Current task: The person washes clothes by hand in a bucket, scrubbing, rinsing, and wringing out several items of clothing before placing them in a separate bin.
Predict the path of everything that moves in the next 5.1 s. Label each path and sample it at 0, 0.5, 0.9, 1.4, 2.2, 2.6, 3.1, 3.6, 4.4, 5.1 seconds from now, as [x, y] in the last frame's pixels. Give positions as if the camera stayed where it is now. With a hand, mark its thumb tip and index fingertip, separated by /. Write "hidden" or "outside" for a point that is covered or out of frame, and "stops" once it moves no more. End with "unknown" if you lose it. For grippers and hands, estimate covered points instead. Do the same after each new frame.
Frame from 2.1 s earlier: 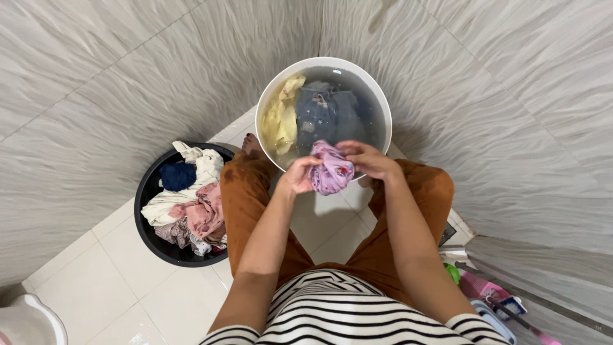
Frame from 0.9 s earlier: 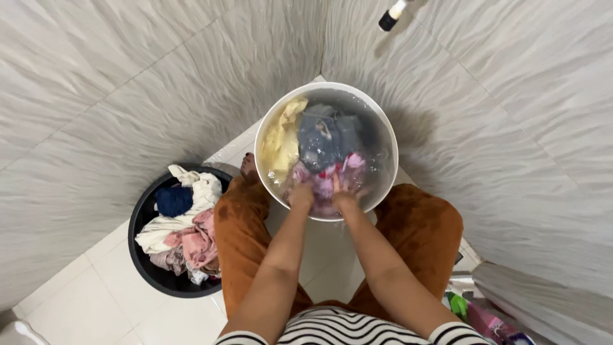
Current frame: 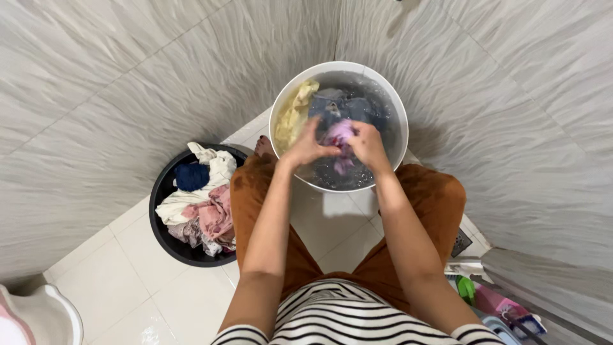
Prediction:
lilac patterned garment: [341, 142] [333, 128] [344, 145] [347, 146] [317, 114] [199, 154] [209, 214] stops
pale yellow garment: [294, 115] [294, 115] [294, 115] [294, 115] [294, 115] [294, 115] [287, 107] [294, 125] [344, 124] [363, 139]
left hand: [337, 147]/[323, 120] [329, 123]/[321, 104] [334, 147]/[340, 132] [358, 142]/[360, 146] [298, 115]/[304, 108] [195, 164]/[189, 154] [247, 156]/[242, 149] [300, 143]/[300, 140] [328, 97]/[336, 98] [324, 137]/[323, 142]
right hand: [350, 136]/[345, 126] [356, 150]/[345, 138] [363, 132]/[352, 127] [325, 171]/[325, 169] [324, 156]/[316, 146] [230, 160]/[214, 159] [270, 134]/[264, 118] [318, 164]/[325, 154] [350, 116]/[358, 95] [418, 119]/[410, 121]

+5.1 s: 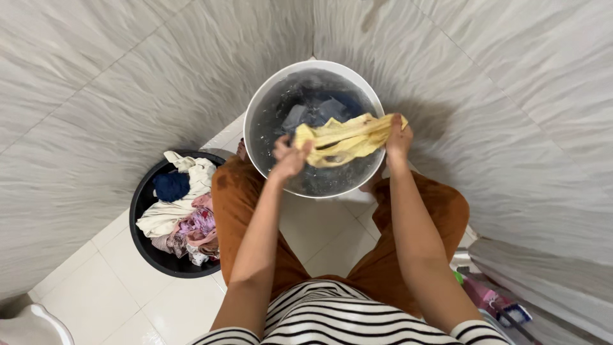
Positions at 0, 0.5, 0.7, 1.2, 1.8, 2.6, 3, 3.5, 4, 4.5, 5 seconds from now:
pale yellow garment: [347, 139] [332, 149] [332, 164] [355, 142] [322, 145] [324, 159] [303, 170] [306, 149] [318, 144] [282, 141] [245, 138]
left hand: [306, 140]/[307, 144] [323, 165]/[306, 151] [315, 175]/[305, 170] [353, 119]/[360, 119] [280, 132]/[282, 131] [322, 185]/[319, 149] [342, 180]/[322, 139] [337, 173]/[349, 132] [310, 134]/[316, 132] [344, 152]/[349, 156] [339, 138]/[335, 131]
right hand: [399, 116]/[391, 118] [332, 174]/[341, 146] [332, 185]/[332, 170] [334, 148]/[329, 152] [333, 131]/[336, 131] [333, 177]/[334, 161] [323, 151]/[324, 150] [353, 144]/[339, 146] [330, 144]/[328, 143] [300, 179]/[295, 167] [304, 177]/[304, 170]

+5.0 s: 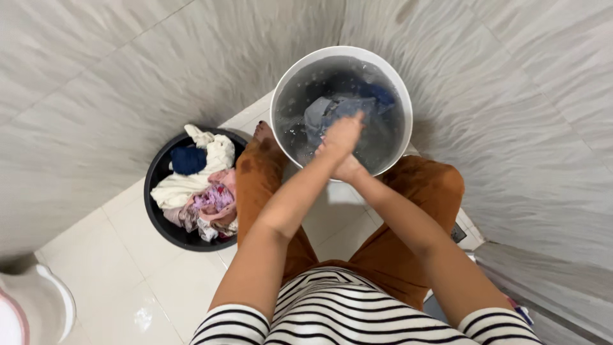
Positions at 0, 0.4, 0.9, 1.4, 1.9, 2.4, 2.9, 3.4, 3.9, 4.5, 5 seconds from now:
pale yellow garment: [269, 117] [239, 111] [200, 197] [208, 196] stops
grey-blue garment: [335, 113] [335, 113] [335, 113] [335, 113] [341, 126] [349, 102] [359, 103] stops
small beige cloth: hidden hidden hidden hidden [337, 125] [337, 125] [342, 153] [365, 128] [352, 137] [339, 145] [335, 168]
left hand: [361, 128]/[357, 121] [236, 104]/[220, 99] [188, 185]/[172, 187] [297, 123]/[299, 120] [335, 143]/[319, 128] [326, 125]/[328, 130] [346, 162]/[335, 152] [354, 126]/[361, 126] [349, 117]/[355, 120] [325, 144]/[320, 134] [335, 149]/[334, 149]
right hand: [320, 165]/[320, 158] [275, 139]/[272, 144] [207, 186]/[201, 189] [324, 144]/[334, 111] [334, 145]/[344, 142] [374, 70]/[375, 70] [344, 147]/[345, 134] [348, 153]/[344, 140] [335, 106]/[334, 117] [351, 149]/[362, 146] [338, 150]/[334, 150]

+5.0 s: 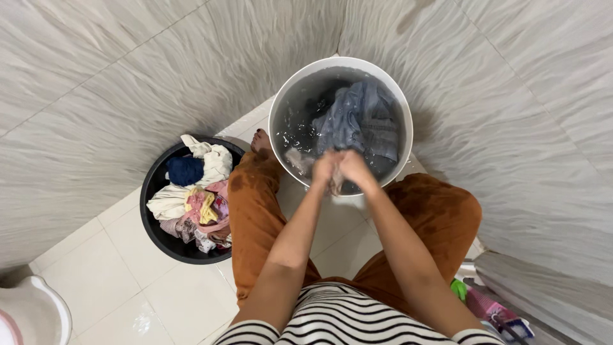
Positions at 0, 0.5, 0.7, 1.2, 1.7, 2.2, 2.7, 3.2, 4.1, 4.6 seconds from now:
small beige cloth: [336, 177] [337, 152] [340, 154] [346, 158] [338, 158] [362, 151] hidden hidden hidden [187, 238]
left hand: [336, 158]/[335, 157] [348, 121]/[354, 129] [351, 137]/[356, 143] [342, 161]/[332, 141] [352, 170]/[337, 148] [366, 177]/[370, 163] [366, 147]/[364, 150] [368, 151]/[367, 150] [150, 207]/[144, 216] [223, 157]/[217, 152]
right hand: [339, 159]/[335, 159] [327, 149]/[332, 150] [344, 134]/[349, 141] [358, 151]/[364, 149] [350, 159]/[348, 154] [369, 142]/[357, 145] [343, 178]/[345, 182] [322, 176]/[321, 171] [184, 223]/[175, 229] [236, 149]/[224, 145]

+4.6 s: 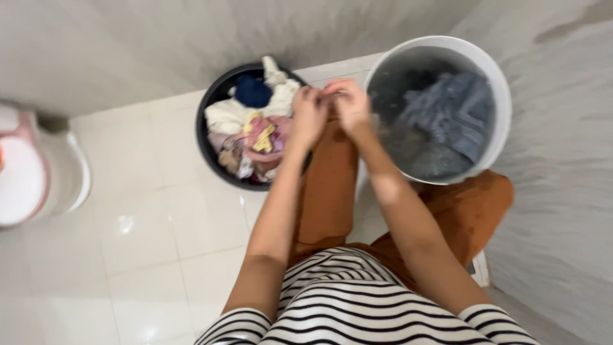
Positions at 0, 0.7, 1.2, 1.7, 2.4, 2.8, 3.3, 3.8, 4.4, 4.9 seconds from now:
grey-blue garment: [452, 113] [439, 136] [447, 156] [472, 136] [420, 131] [467, 129] [463, 115] [462, 146] [453, 145] [450, 149]
left hand: [325, 106]/[320, 99] [411, 191]/[409, 163] [416, 166]/[418, 152] [509, 156]/[513, 130] [411, 184]/[419, 131] [457, 163]/[447, 101] [469, 97]/[479, 75] [454, 150]/[458, 138] [447, 129]/[459, 133] [466, 123]/[467, 142]
right hand: [341, 103]/[333, 95] [418, 189]/[430, 173] [513, 138]/[513, 145] [491, 147]/[523, 119] [428, 156]/[438, 149] [522, 131]/[527, 117] [500, 158]/[485, 159] [514, 153]/[499, 133] [528, 142]/[514, 128] [483, 158]/[503, 156]

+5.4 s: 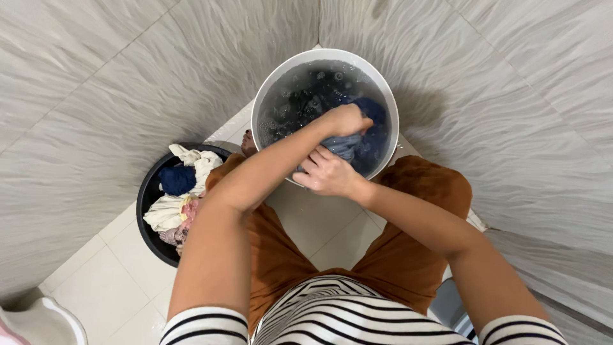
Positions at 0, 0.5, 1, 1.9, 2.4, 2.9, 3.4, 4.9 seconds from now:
grey-blue garment: [342, 145] [337, 140] [332, 135] [144, 209] [167, 227] stops
navy blue garment: [372, 120] [372, 120] [372, 120] [372, 120] [372, 120] [372, 120] [332, 127] [335, 148]
left hand: [369, 125]/[360, 133] [362, 127]/[356, 136] [313, 93]/[319, 91] [153, 221]/[110, 221] [217, 138]/[217, 131] [342, 162]/[343, 159] [301, 123]/[314, 124] [318, 171]/[320, 164]
right hand: [305, 178]/[304, 172] [300, 177]/[298, 168] [320, 124]/[324, 123] [161, 218]/[156, 190] [231, 135]/[226, 125] [344, 159]/[367, 133] [338, 117]/[331, 110] [352, 172]/[352, 149]

